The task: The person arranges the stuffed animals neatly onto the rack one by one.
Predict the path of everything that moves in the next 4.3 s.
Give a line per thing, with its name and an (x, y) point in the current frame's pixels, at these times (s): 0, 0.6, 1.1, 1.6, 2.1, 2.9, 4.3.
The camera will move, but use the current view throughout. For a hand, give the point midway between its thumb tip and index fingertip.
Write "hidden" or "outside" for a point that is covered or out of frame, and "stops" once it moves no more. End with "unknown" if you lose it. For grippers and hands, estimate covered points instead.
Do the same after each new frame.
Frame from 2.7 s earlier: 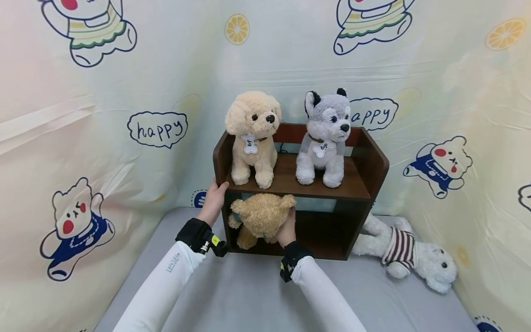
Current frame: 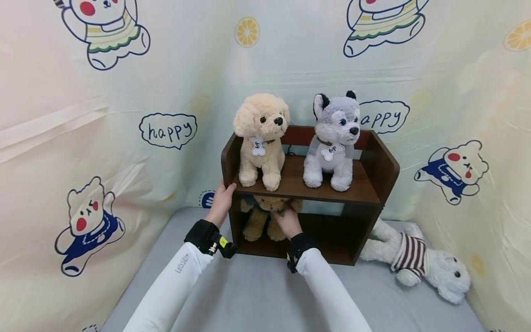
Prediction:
right hand: (270, 204) (270, 207) (273, 217) (278, 237) (286, 242) (298, 257) (326, 265)

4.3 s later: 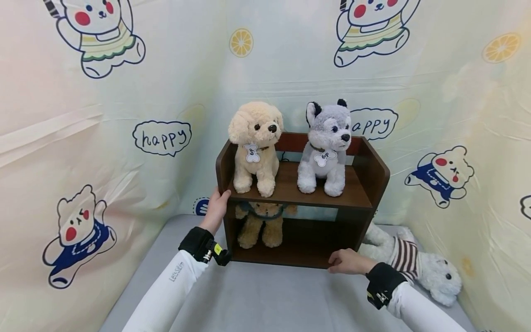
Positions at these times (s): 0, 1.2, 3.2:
right hand: (321, 270) (351, 273) (384, 254)

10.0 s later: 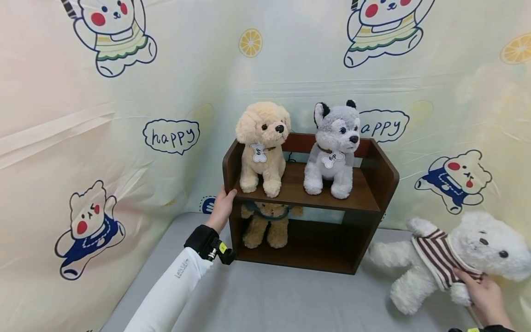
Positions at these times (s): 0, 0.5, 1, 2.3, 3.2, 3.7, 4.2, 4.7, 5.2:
white teddy bear in striped shirt: hidden (448, 256) (449, 254) (426, 247) (395, 239) (375, 238) (361, 239) (344, 238) (334, 237)

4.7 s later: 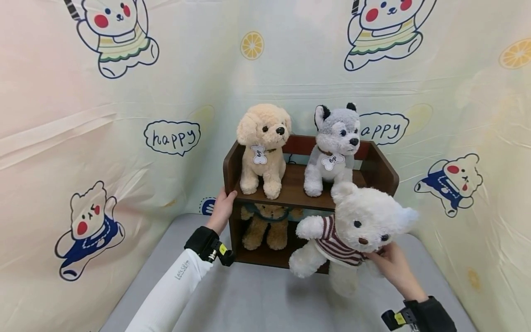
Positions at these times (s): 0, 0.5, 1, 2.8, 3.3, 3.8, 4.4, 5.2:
white teddy bear in striped shirt: (344, 240) (333, 239) (327, 237) (321, 238) (319, 234) (319, 232) stops
right hand: (360, 243) (349, 243) (341, 245) (328, 239) (330, 233) unknown

